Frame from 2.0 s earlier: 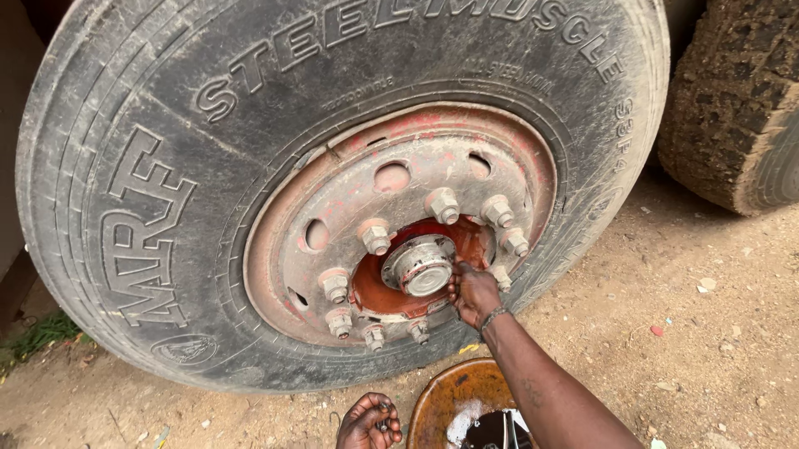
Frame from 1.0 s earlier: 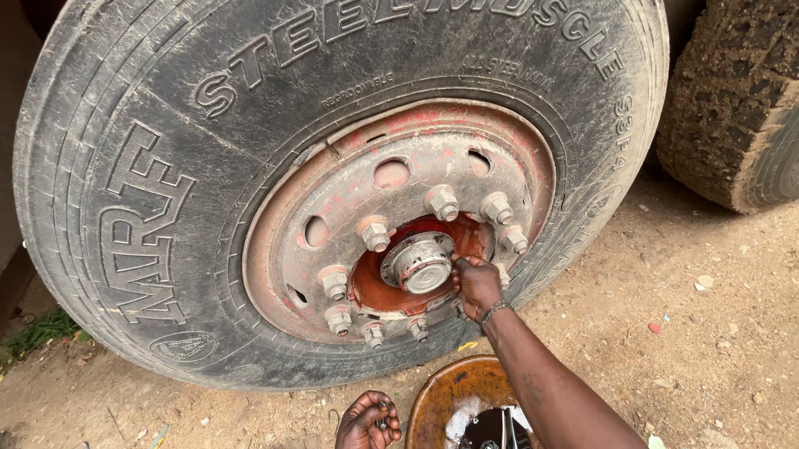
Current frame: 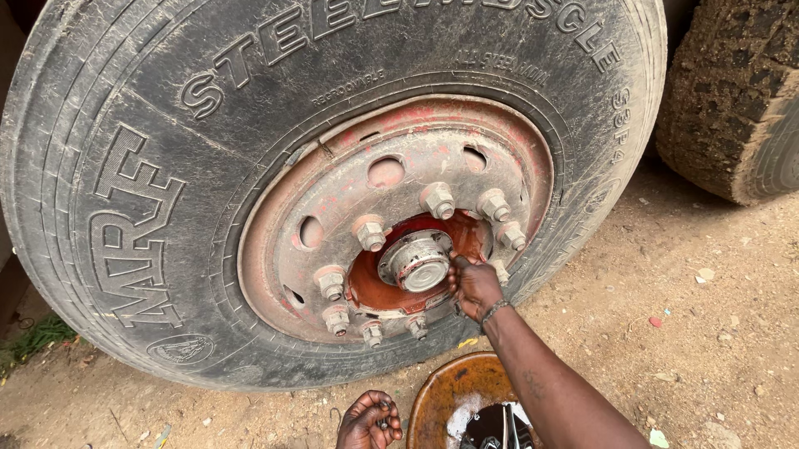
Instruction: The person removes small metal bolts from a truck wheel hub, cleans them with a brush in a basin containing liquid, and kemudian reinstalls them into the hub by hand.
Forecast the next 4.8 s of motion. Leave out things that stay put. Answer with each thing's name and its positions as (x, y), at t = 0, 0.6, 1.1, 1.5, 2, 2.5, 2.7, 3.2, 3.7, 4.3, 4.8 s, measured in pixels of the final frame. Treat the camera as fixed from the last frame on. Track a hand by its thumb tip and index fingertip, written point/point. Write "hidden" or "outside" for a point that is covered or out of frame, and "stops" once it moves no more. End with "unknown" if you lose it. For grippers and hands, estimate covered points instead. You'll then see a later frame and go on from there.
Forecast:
bunch of small metal bolts: (382, 423) (384, 423) (384, 422) (385, 421) (387, 421) (388, 418) (386, 416) (395, 395) (393, 396) (391, 424) (392, 412)
small metal hub bolt: (453, 256) (453, 256) (453, 258) (455, 253) (454, 257) (457, 252) (457, 256) (407, 368) hidden hidden hidden
left hand: (383, 408)/(386, 401) (384, 407)/(386, 400) (384, 406)/(387, 399) (385, 405)/(388, 398) (388, 406)/(390, 398) (389, 403)/(391, 396) (386, 400)/(389, 396) (387, 376)/(402, 378) (388, 379)/(393, 380) (383, 408)/(391, 411) (379, 391)/(402, 397)
right hand: (451, 258)/(450, 265) (455, 253)/(455, 266) (451, 256)/(453, 257) (453, 253)/(455, 260) (452, 256)/(455, 261) (461, 249)/(458, 262) (457, 255)/(461, 253) (409, 371)/(411, 364) (508, 372)/(519, 379) (476, 391)/(479, 390) (415, 381)/(413, 379)

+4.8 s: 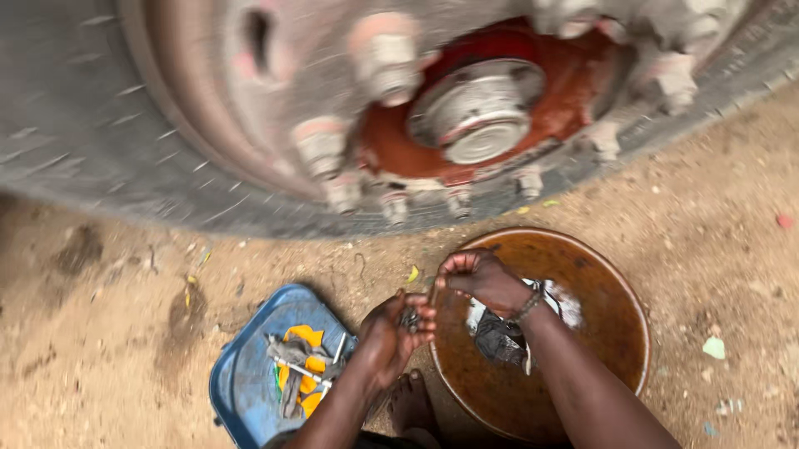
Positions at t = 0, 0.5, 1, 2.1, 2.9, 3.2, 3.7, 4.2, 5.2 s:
bunch of small metal bolts: (409, 319) (397, 319) (398, 319) (397, 317) (369, 325) (367, 315) (364, 318) (358, 333) (364, 333)
black-handled paintbrush: hidden hidden (464, 311) (632, 208) (581, 92) (684, 67) (660, 106) (611, 171) (450, 168)
left hand: (399, 293)/(424, 304) (391, 291)/(403, 304) (391, 296)/(403, 306) (388, 290)/(406, 301) (358, 297)/(375, 307) (355, 289)/(372, 298) (356, 294)/(372, 302) (344, 306)/(360, 314) (352, 306)/(364, 317)
right hand: (444, 284)/(442, 281) (513, 266)/(516, 262) (470, 332)/(480, 327) (611, 209)/(611, 188) (571, 100)/(569, 68) (655, 119)/(662, 81) (635, 117)/(610, 98) (562, 167)/(558, 155) (433, 182)/(427, 175)

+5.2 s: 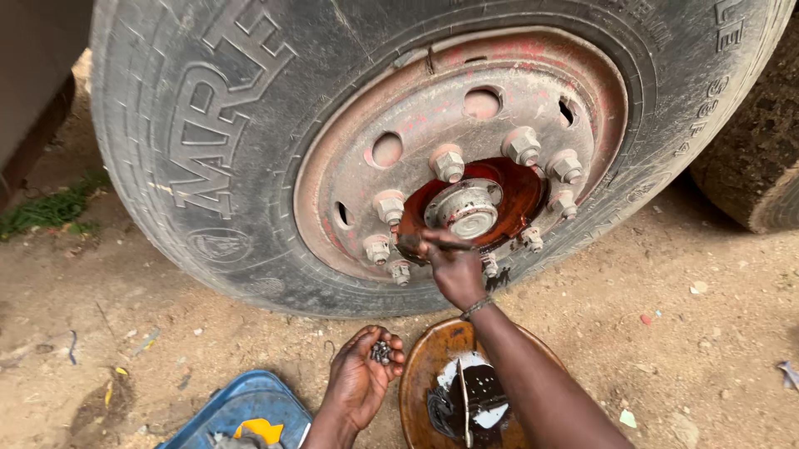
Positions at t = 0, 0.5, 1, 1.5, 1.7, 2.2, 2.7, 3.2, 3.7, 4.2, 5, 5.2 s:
bunch of small metal bolts: (382, 352) (375, 356) (379, 353) (374, 359) (374, 357) (371, 356) (365, 352) (363, 351) (359, 349) (358, 351) (328, 337) (311, 338)
black-handled paintbrush: (437, 242) (442, 254) (467, 218) (463, 219) (451, 223) (507, 195) (508, 210) (517, 185) (543, 187) (555, 211) (511, 209) (507, 211)
left hand: (374, 331)/(383, 339) (368, 333)/(380, 340) (371, 333)/(381, 341) (366, 336)/(376, 342) (365, 336)/(375, 342) (361, 335)/(371, 340) (352, 330)/(365, 335) (356, 330)/(366, 338) (346, 329)/(360, 334) (348, 329)/(359, 336) (313, 323)/(325, 326) (297, 324)/(308, 327)
right hand: (427, 250)/(422, 247) (435, 257)/(429, 252) (454, 222)/(452, 214) (460, 207)/(453, 202) (457, 213)/(455, 200) (495, 191)/(501, 179) (507, 197)/(503, 193) (530, 189)/(528, 181) (533, 196)/(531, 184) (556, 205)/(558, 194) (484, 204)/(481, 199) (489, 203)/(485, 198)

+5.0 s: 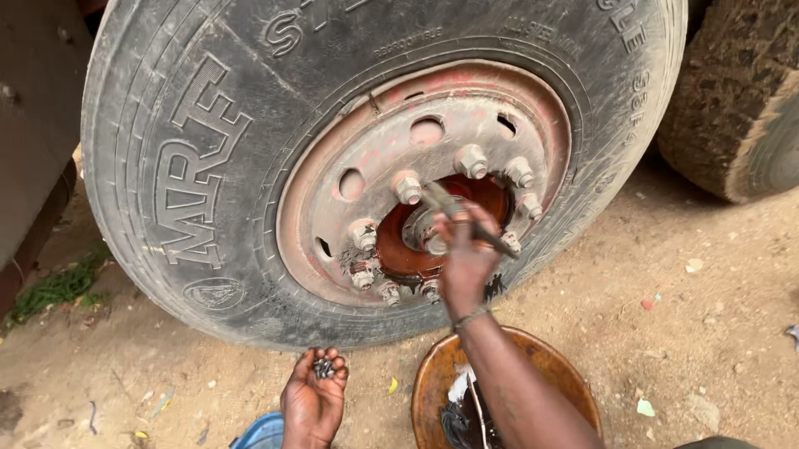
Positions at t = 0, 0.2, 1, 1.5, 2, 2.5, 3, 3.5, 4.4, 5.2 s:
bunch of small metal bolts: (323, 368) (308, 372) (310, 386) (311, 383) (306, 388) (301, 377) (288, 383) (304, 376) (316, 383) (322, 377)
black-handled paintbrush: (466, 220) (463, 222) (420, 261) (417, 259) (413, 279) (487, 248) (486, 242) (441, 280) hidden (458, 221)
left hand: (307, 357)/(319, 358) (293, 361)/(303, 361) (296, 364)/(307, 366) (296, 373)/(308, 372) (292, 368)/(304, 370) (284, 361)/(295, 362) (272, 366)/(284, 368) (287, 359)/(300, 357) (301, 366)/(313, 368) (307, 361)/(318, 364)
right hand: (441, 219)/(438, 215) (445, 218)/(442, 213) (402, 261)/(399, 249) (413, 269)/(407, 263) (402, 274)/(402, 267) (493, 255)/(478, 246) (483, 247)/(480, 245) (440, 266)/(437, 279) (406, 235)/(401, 223) (451, 225)/(444, 226)

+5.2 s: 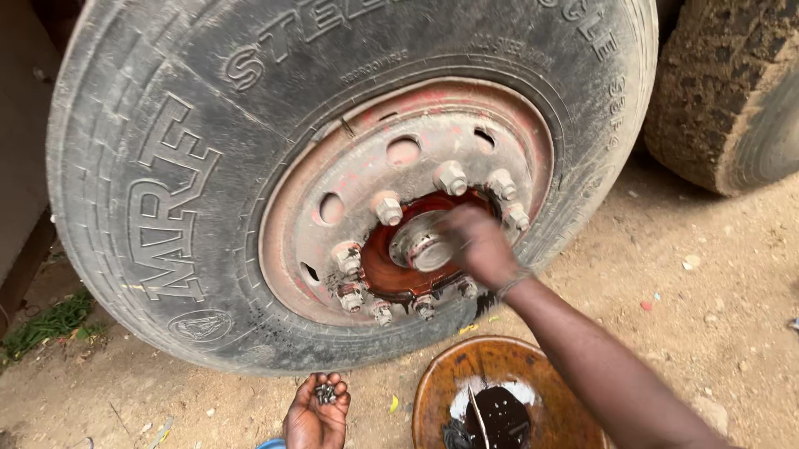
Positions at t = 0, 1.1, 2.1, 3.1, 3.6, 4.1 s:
bunch of small metal bolts: (326, 393) (330, 394) (319, 395) (328, 385) (318, 386) (332, 376)
black-handled paintbrush: (452, 228) hidden (477, 228) (484, 249) (406, 269) (529, 369)
left hand: (310, 378)/(321, 380) (313, 379)/(323, 382) (302, 380)/(313, 382) (312, 372)/(322, 375) (302, 371)/(313, 373) (315, 360)/(326, 363)
right hand: (445, 232)/(438, 234) (415, 233)/(413, 240) (477, 231)/(476, 223) (470, 250)/(466, 244) (411, 285)/(404, 281) (515, 363)/(519, 372)

